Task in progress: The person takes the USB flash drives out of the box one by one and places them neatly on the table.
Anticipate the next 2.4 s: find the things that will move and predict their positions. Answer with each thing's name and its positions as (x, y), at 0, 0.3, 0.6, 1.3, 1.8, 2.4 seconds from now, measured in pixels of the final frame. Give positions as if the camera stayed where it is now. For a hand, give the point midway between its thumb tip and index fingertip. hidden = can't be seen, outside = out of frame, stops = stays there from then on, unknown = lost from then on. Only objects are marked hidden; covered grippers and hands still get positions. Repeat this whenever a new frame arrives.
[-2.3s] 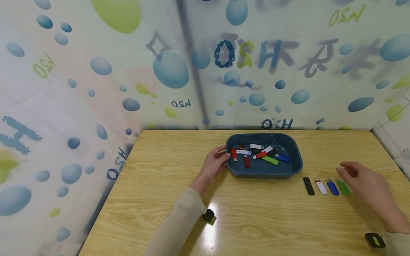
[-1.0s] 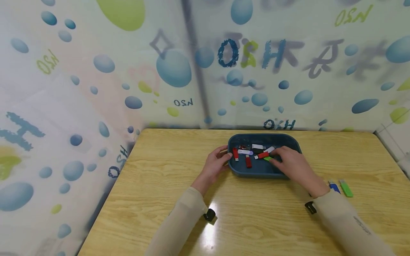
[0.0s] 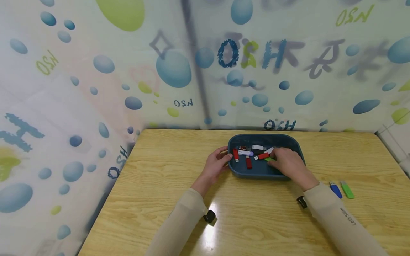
green USB flash drive: (268, 160) (269, 160) (269, 160) (272, 156) (281, 155) (316, 160)
right hand: (267, 162) (267, 162) (266, 162) (268, 158) (277, 158) (313, 164)

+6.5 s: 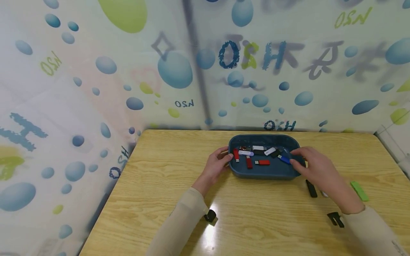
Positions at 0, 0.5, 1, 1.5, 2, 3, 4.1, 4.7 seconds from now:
bright red USB flash drive: (263, 162) (263, 162) (263, 162) (259, 162) (259, 162) (265, 158) (294, 163) (327, 164)
right hand: (288, 159) (265, 159) (257, 161) (254, 163) (255, 163) (259, 161) (287, 167) (321, 167)

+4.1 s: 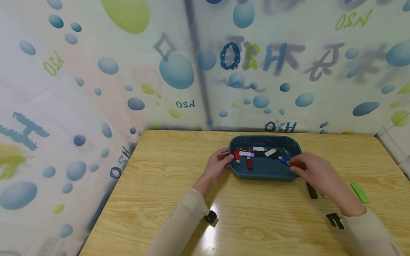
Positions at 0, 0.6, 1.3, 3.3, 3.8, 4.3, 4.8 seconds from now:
bright red USB flash drive: (295, 164) (328, 165) (366, 175) hidden hidden (372, 194) (372, 194)
right hand: (287, 168) (322, 168) (362, 175) unknown

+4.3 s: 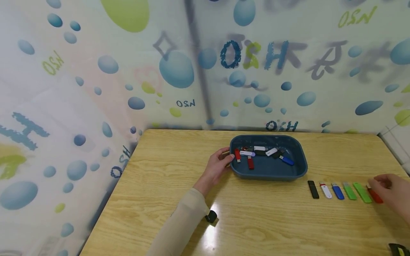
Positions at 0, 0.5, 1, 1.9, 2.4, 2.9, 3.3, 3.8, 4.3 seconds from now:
dark red USB flash drive: (250, 163) (250, 163) (250, 163) (250, 163) (250, 163) (248, 161) (249, 159) (253, 156) (267, 156)
right hand: (372, 176) (342, 168) (303, 162) (255, 159) (247, 159) (244, 163) (245, 161) (248, 158) (262, 159)

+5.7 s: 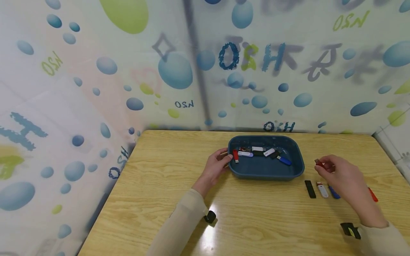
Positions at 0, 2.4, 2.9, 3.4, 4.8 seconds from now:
dark red USB flash drive: (320, 164) hidden hidden (383, 193) (383, 193)

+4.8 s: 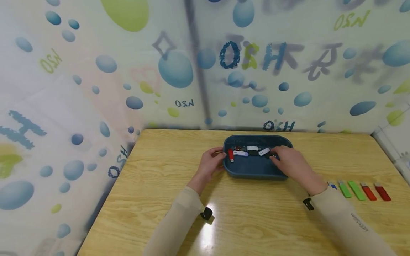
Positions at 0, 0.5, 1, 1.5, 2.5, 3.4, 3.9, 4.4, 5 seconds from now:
blue USB flash drive: hidden (274, 158) (274, 157) (274, 154) (297, 148) (310, 156) (304, 169) stops
right hand: (268, 156) (271, 160) (272, 159) (269, 156) (292, 149) (306, 158) (302, 167) (301, 170) (302, 166)

